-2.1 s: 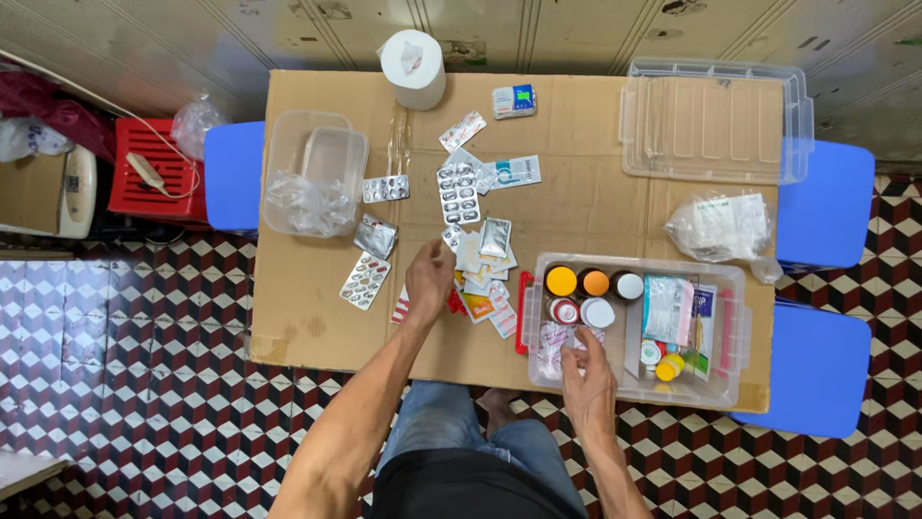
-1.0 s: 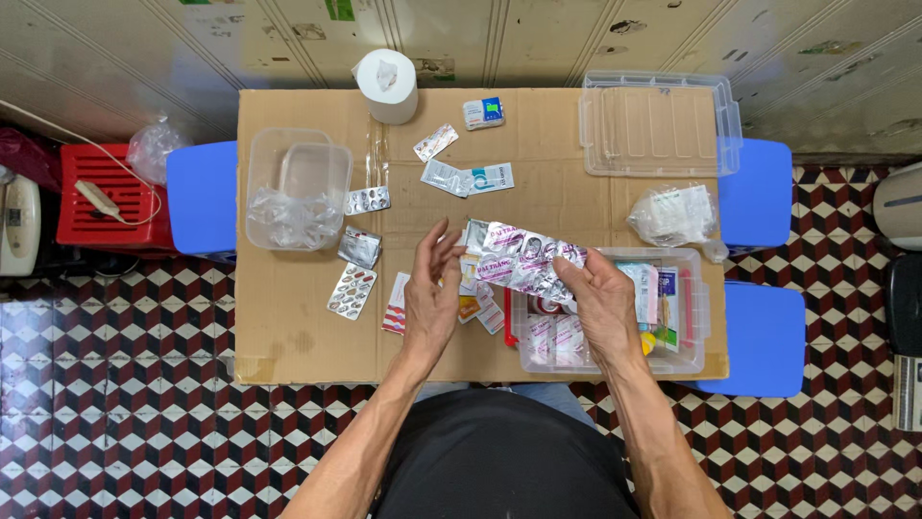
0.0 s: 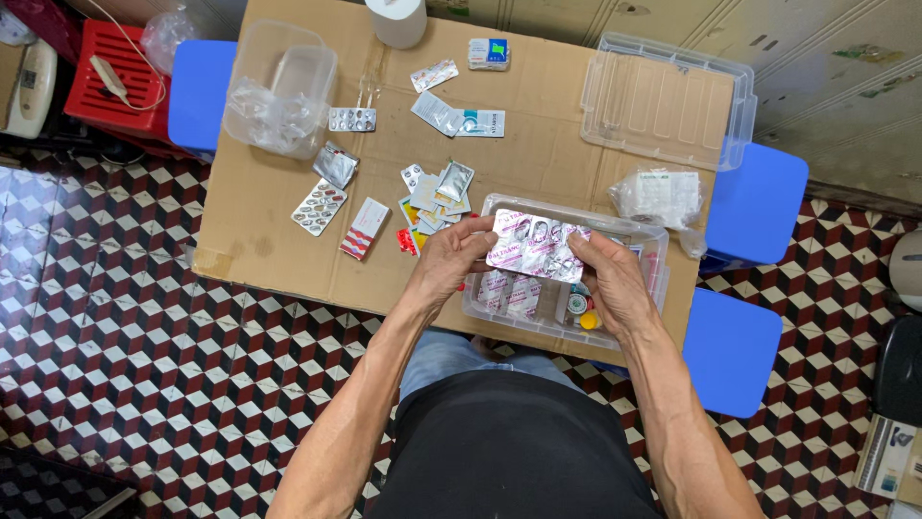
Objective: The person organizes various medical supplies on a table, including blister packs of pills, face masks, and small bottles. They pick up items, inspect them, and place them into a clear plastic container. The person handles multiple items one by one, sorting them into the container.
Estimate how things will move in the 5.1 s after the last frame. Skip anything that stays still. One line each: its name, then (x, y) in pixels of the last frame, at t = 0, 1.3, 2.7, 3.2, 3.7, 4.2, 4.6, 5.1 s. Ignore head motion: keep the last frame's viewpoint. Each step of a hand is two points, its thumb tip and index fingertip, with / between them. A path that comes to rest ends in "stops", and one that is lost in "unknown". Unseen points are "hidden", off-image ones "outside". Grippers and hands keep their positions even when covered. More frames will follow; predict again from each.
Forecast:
large silver blister pack with purple print: (537, 247) (526, 266) (460, 207) (464, 210) (468, 217) (470, 220) (472, 223) (469, 243)
left hand: (491, 238)/(498, 225) (492, 276)/(492, 262) (418, 204)/(436, 181) (424, 203)/(439, 179) (430, 210)/(443, 190) (427, 221)/(442, 190) (429, 225)/(446, 194) (442, 229)/(456, 224)
right hand: (574, 239)/(556, 232) (557, 278)/(561, 257) (511, 226)/(513, 193) (514, 230)/(517, 199) (516, 236)/(519, 205) (520, 238)/(521, 209) (521, 241)/(523, 210) (499, 283)/(475, 233)

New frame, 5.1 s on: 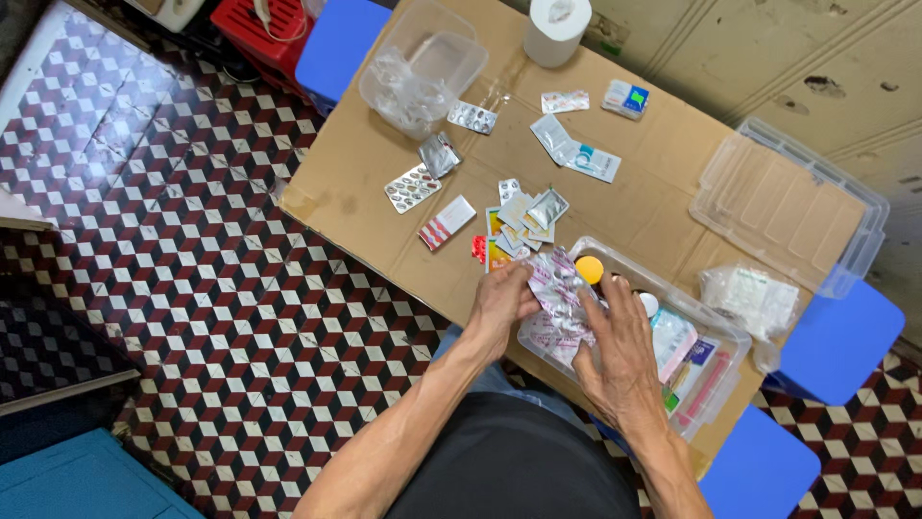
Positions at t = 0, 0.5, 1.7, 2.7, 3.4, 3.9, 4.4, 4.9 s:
large silver blister pack with purple print: (562, 293) (577, 293) (575, 334) (568, 328) (547, 321) (543, 286) stops
silver blister pack of brownish capsules: (412, 187) (412, 187) (412, 187) (412, 187) (412, 187) (429, 192) (453, 188) (467, 202)
left hand: (532, 265)/(544, 265) (539, 285)/(555, 281) (531, 317)/(535, 306) (563, 357)/(556, 355) (426, 261)/(422, 260) (427, 222)/(416, 189) (431, 195)/(446, 211) (448, 176)/(466, 175)
right hand: (584, 346)/(584, 293) (592, 302)/(581, 292) (584, 347)/(581, 348) (580, 353)/(574, 336) (566, 324)/(569, 311) (535, 312)/(551, 308) (509, 269)/(520, 267) (495, 207)/(502, 200)

